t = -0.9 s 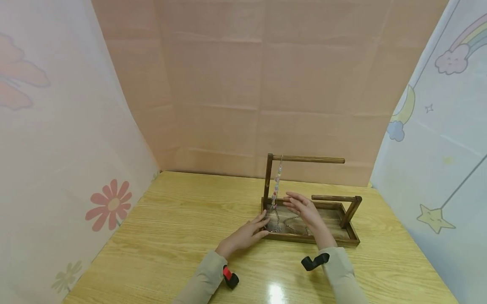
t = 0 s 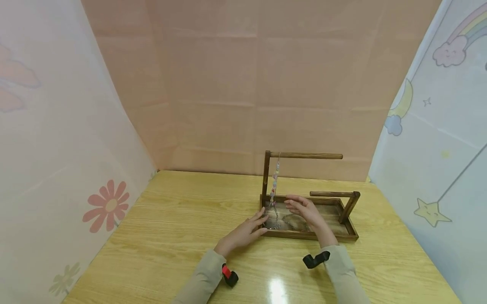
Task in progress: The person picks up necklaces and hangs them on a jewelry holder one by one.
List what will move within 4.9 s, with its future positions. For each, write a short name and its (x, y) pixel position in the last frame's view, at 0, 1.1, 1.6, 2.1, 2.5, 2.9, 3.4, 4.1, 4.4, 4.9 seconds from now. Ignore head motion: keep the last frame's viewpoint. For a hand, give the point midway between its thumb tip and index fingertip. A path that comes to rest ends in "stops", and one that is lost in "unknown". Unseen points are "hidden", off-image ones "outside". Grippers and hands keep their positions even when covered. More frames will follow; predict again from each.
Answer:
right hand: (293, 200) (291, 209) (290, 215) (290, 221) (290, 224) (290, 226) (291, 227) (292, 221) (292, 218) (293, 216)

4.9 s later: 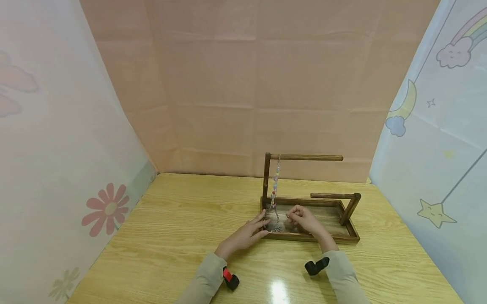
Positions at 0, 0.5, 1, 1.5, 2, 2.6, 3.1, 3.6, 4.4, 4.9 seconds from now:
right hand: (293, 217) (293, 214) (292, 213) (292, 212) (293, 210) (293, 206) (294, 202) (294, 200) (295, 194) (296, 191)

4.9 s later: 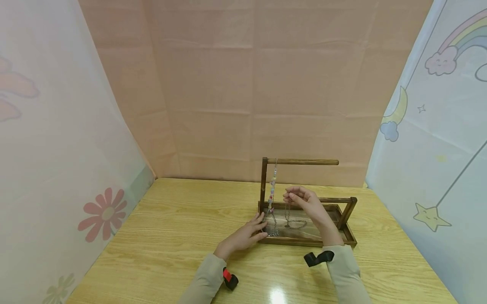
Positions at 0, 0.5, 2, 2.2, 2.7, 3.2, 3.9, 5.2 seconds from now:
thin metal chain necklace: (288, 217) (289, 213) (292, 204) (293, 204) (295, 200) (296, 198) (298, 195) (306, 191)
right hand: (293, 195) (294, 191) (300, 178) (302, 178) (304, 175) (306, 172) (309, 169) (318, 166)

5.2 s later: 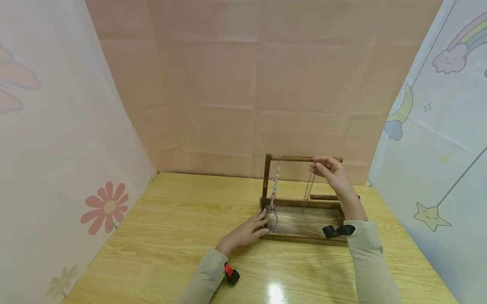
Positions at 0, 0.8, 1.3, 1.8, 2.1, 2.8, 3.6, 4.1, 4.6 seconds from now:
thin metal chain necklace: (309, 187) (319, 188) (326, 186) (330, 187) (333, 186) (338, 184) (340, 181) (338, 179) (334, 178)
right hand: (322, 163) (333, 165) (339, 165) (345, 165) (347, 165) (354, 161) (354, 155) (351, 153) (347, 152)

